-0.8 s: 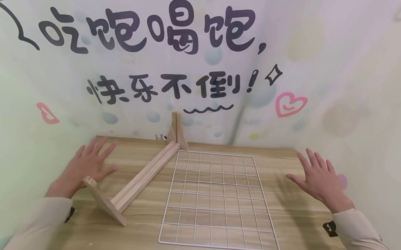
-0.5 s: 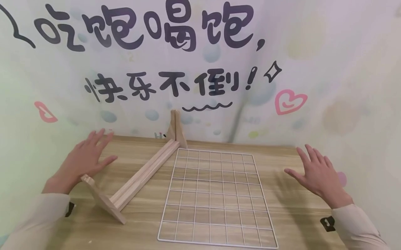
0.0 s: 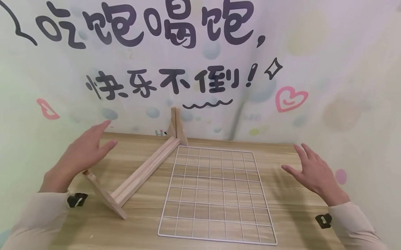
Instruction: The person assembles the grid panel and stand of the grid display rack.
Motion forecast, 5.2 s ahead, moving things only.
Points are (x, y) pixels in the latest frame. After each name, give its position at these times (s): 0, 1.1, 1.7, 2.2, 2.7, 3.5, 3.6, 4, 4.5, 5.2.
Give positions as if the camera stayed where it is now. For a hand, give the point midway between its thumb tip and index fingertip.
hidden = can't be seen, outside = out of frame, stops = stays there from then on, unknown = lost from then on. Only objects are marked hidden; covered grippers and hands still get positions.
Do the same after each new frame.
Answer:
white wire grid panel: (216, 186) (216, 186) (216, 186) (216, 186) (216, 185) (216, 184) (216, 182) (215, 177) (215, 171) (217, 159)
left hand: (116, 131) (159, 158) (169, 163) (171, 165) (174, 176) (171, 175) (171, 173) (172, 166) (172, 159) (172, 148)
right hand: (289, 156) (270, 165) (260, 177) (254, 176) (256, 184) (257, 180) (257, 178) (259, 170) (260, 165) (262, 155)

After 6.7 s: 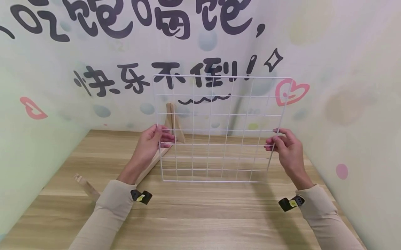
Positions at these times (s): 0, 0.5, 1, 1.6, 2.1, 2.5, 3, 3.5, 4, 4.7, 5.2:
white wire grid panel: (217, 136) (218, 133) (219, 131) (220, 127) (222, 125) (223, 125) (226, 126) (229, 126) (230, 126) (235, 126) (240, 125)
left hand: (166, 128) (164, 125) (163, 123) (163, 120) (164, 119) (165, 118) (168, 119) (171, 120) (173, 120) (175, 119) (166, 119)
right hand: (271, 134) (273, 131) (276, 131) (281, 123) (247, 133) (230, 134) (225, 132) (220, 129) (222, 124) (226, 124) (231, 123)

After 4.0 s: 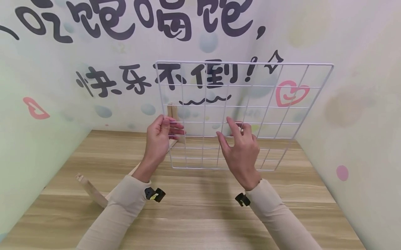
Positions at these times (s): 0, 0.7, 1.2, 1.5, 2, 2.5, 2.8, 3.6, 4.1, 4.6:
white wire grid panel: (231, 127) (235, 127) (240, 126) (244, 124) (246, 124) stops
left hand: (173, 121) (176, 120) (167, 119) (145, 115) (80, 122) (76, 159) (89, 180) (102, 194) (103, 193) (105, 192)
right hand: (222, 125) (226, 125) (231, 124) (233, 122) (235, 122) stops

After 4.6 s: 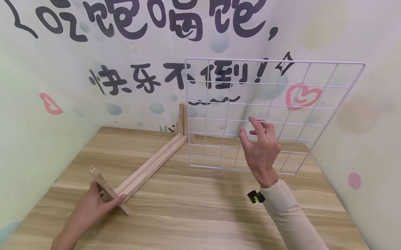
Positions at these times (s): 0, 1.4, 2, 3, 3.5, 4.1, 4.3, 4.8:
wooden slotted stand: (153, 166) (159, 163) (162, 162) (167, 162) (172, 160) (176, 159) (178, 160) (181, 160)
left hand: (113, 188) (120, 178) (124, 177) (129, 174) (134, 170) (138, 166) (140, 165) (142, 163)

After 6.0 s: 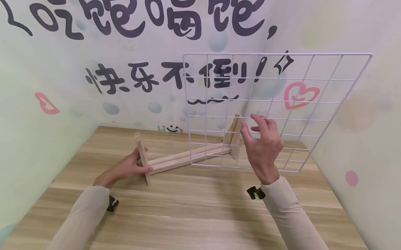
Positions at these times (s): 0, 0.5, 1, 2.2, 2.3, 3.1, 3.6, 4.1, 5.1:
white wire grid panel: (259, 121) (262, 119) (264, 120) (265, 117) (264, 116) (262, 111) (261, 103) (252, 85) (236, 67)
wooden slotted stand: (187, 158) (191, 158) (195, 158) (204, 159) (205, 159) (208, 158) (208, 158) stops
left hand: (149, 157) (152, 154) (156, 154) (163, 147) (164, 146) (169, 146) stops
right hand: (247, 119) (250, 117) (251, 117) (252, 114) (252, 114) (251, 109) (249, 102) (239, 86) (228, 67)

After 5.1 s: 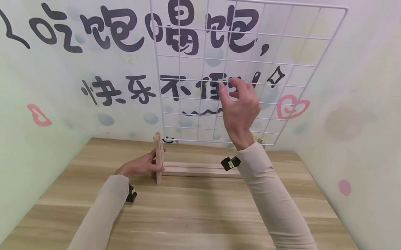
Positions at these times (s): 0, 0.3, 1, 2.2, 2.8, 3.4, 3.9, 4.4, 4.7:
white wire grid panel: (232, 81) (230, 81) (225, 78) (220, 82) (218, 84) (218, 92) (219, 98) (218, 100) (217, 103)
right hand: (225, 81) (223, 80) (218, 77) (213, 80) (212, 83) (212, 91) (212, 95) (211, 97) (210, 100)

